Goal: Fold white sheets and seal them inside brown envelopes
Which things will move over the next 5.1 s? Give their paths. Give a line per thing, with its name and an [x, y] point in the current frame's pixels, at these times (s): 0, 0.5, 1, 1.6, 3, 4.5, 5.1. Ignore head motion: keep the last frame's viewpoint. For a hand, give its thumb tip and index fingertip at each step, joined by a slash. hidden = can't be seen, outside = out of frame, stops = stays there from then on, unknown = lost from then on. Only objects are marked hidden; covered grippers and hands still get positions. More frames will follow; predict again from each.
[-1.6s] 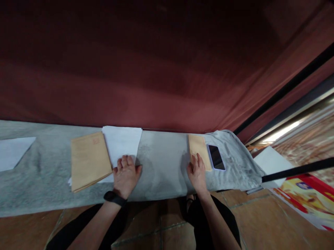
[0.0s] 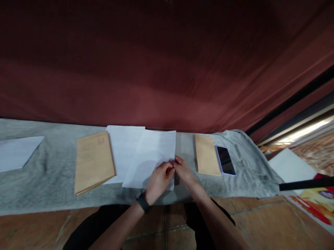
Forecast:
white paper sheet: [152, 158] [167, 156] stops
left hand: [171, 169]/[172, 171] [165, 169]/[162, 158] [170, 173]/[167, 161] [171, 173]/[166, 160] [164, 161]/[161, 150] [159, 147]/[155, 140] [160, 163]/[156, 152]
right hand: [170, 161]/[168, 161] [183, 158]/[182, 154] [185, 160]/[184, 151] [186, 161]/[185, 152] [176, 159]/[178, 150] [174, 144]/[178, 137] [174, 157]/[179, 148]

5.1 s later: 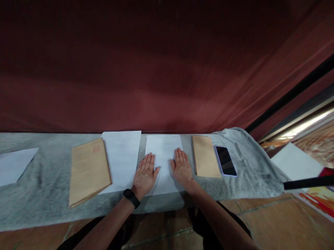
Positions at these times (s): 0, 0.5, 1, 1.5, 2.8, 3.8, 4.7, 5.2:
left hand: [158, 168]/[154, 156] [161, 183]/[164, 167] [158, 181]/[154, 167] [164, 181]/[164, 165] [162, 157]/[161, 147] [158, 153]/[154, 144] [155, 151]/[154, 144] [157, 147]/[156, 140]
right hand: [172, 161]/[177, 151] [163, 181]/[165, 167] [174, 180]/[179, 164] [173, 182]/[175, 166] [164, 150]/[164, 145] [174, 141]/[179, 136] [157, 153]/[156, 145] [147, 192]/[145, 177]

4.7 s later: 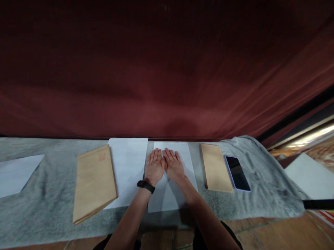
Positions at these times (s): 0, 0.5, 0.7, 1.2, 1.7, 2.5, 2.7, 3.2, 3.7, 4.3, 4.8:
white paper sheet: [171, 174] [174, 172] [173, 172] [173, 171] [173, 172] [173, 168] [174, 166] [173, 172] stops
left hand: [162, 160]/[161, 152] [165, 156]/[162, 147] [163, 156]/[159, 147] [175, 188]/[174, 171] [159, 211]/[174, 194] [159, 178]/[154, 168] [157, 176]/[153, 168] [154, 178]/[151, 164] [153, 180]/[150, 165] [171, 185]/[172, 170] [166, 178]/[160, 166]
right hand: [164, 161]/[163, 153] [155, 206]/[152, 189] [158, 231]/[150, 211] [192, 185]/[185, 174] [191, 186]/[185, 175] [193, 178]/[189, 179] [193, 176]/[191, 178] [195, 178]/[193, 169] [195, 179]/[193, 170] [171, 186]/[171, 171] [176, 182]/[180, 168]

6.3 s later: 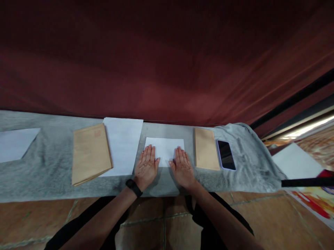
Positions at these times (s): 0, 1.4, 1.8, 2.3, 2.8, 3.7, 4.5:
left hand: [158, 160]/[154, 148] [160, 150]/[157, 139] [157, 149]/[151, 140] [163, 151]/[164, 141] [161, 149]/[160, 139] [159, 153]/[155, 142] [164, 165]/[162, 152]
right hand: [171, 162]/[176, 150] [169, 150]/[176, 141] [174, 150]/[182, 141] [164, 150]/[165, 142] [166, 148]/[170, 139] [174, 151]/[180, 141] [169, 163]/[173, 152]

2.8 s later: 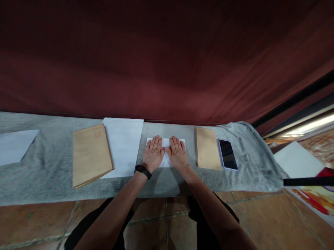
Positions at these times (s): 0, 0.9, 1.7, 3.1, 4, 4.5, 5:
left hand: [163, 149]/[161, 139] [161, 153]/[156, 142] [165, 165]/[163, 152] [163, 158]/[165, 147] [163, 149]/[162, 140] [160, 149]/[155, 139] [158, 152]/[151, 142]
right hand: [167, 148]/[171, 139] [175, 151]/[181, 141] [171, 164]/[174, 152] [165, 157]/[165, 148] [168, 148]/[170, 140] [173, 148]/[178, 140] [176, 149]/[183, 141]

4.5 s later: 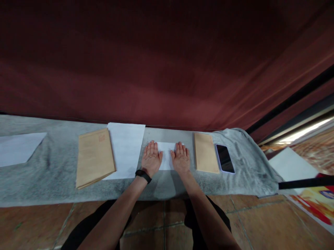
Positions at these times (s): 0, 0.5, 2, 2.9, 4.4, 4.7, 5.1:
left hand: [160, 153]/[156, 143] [159, 155]/[152, 146] [166, 169]/[163, 156] [164, 165]/[160, 153] [161, 154]/[156, 144] stops
right hand: [173, 152]/[177, 144] [176, 153]/[183, 145] [177, 160]/[181, 151] [169, 158]/[172, 149] [173, 154]/[177, 146] [163, 154]/[165, 145] [167, 152]/[172, 144]

